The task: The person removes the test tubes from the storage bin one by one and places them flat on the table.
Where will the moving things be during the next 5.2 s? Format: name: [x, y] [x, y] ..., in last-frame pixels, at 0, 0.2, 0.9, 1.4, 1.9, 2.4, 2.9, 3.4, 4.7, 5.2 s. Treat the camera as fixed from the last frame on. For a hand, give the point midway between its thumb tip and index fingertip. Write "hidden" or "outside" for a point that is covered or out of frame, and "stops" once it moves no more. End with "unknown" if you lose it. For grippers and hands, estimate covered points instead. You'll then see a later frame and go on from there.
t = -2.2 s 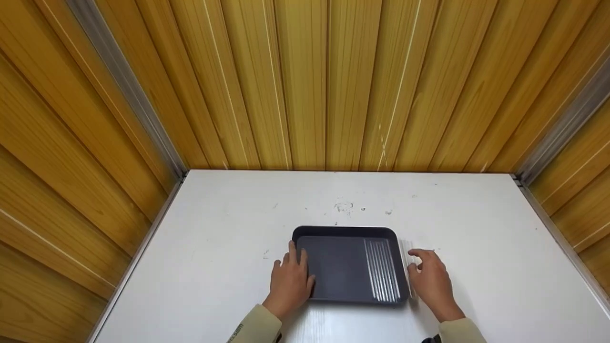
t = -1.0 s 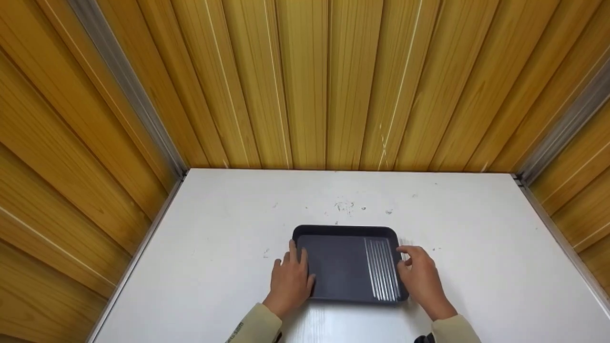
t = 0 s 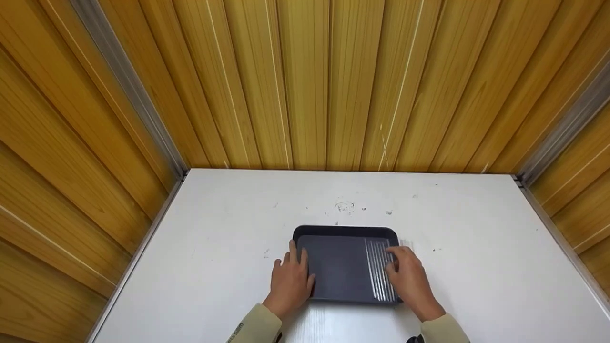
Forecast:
clear glass test tube: [376, 270] [376, 270] [376, 270] [376, 270] [376, 270] [376, 270] [376, 270] [376, 270] [364, 267] [363, 266]
right hand: [392, 260] [389, 261] [382, 263] [378, 265] [375, 266] [373, 269] [371, 270] [370, 270] [363, 272] [362, 272]

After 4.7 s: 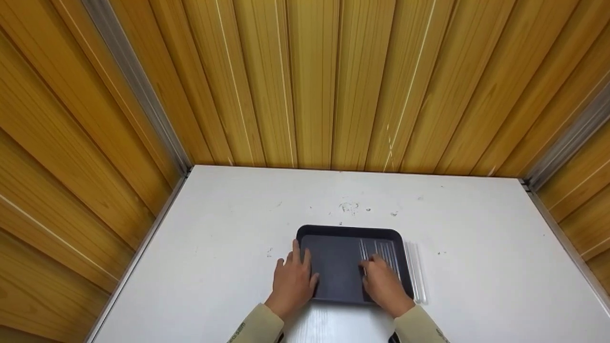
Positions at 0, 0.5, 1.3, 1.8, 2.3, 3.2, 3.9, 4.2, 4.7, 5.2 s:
clear glass test tube: [368, 269] [367, 268] [369, 269] [370, 269] [374, 267] [383, 265] [390, 264] [393, 263] [399, 263] [403, 263]
right hand: [367, 274] [366, 273] [368, 273] [370, 272] [374, 270] [382, 265] [387, 264] [390, 264] [396, 262] [401, 264]

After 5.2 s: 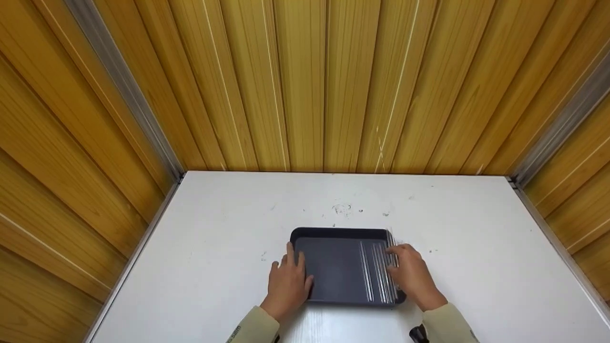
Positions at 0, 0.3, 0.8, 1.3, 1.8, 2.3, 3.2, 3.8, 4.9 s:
clear glass test tube: [396, 262] [398, 262] [405, 263] [410, 266] [414, 268] [419, 271] stops
right hand: [394, 263] [397, 263] [403, 263] [408, 266] [414, 269] [419, 271] [422, 272] [419, 268] [402, 262]

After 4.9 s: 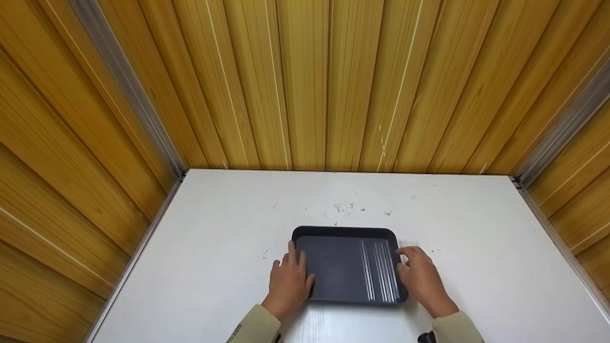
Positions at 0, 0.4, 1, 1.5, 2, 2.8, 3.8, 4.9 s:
right hand: [404, 261] [398, 261] [392, 261] [388, 263] [381, 264] [373, 267] [366, 272] [368, 270]

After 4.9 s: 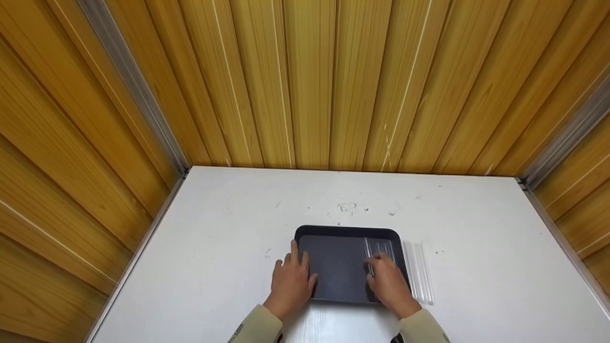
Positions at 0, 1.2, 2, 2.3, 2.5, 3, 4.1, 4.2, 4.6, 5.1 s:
clear glass test tube: [371, 269] [382, 265] [394, 264] [398, 264] [401, 264] [408, 265] [424, 266] [426, 267] [430, 269] [433, 270]
right hand: [371, 271] [380, 265] [391, 263] [395, 263] [398, 263] [406, 263] [422, 266] [425, 267] [428, 269] [431, 271]

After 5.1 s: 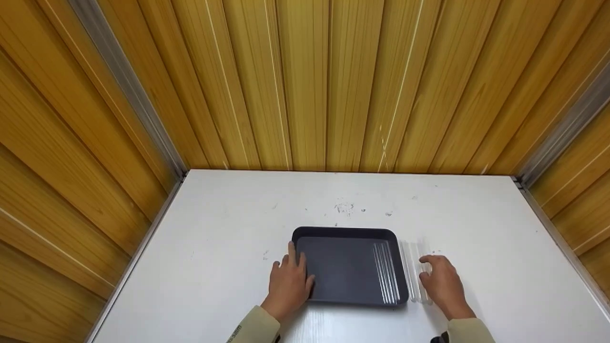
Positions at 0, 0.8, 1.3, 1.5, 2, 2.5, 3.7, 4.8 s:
right hand: [428, 270] [429, 275] [424, 269] [420, 265] [411, 261] [401, 261] [387, 266] [382, 269]

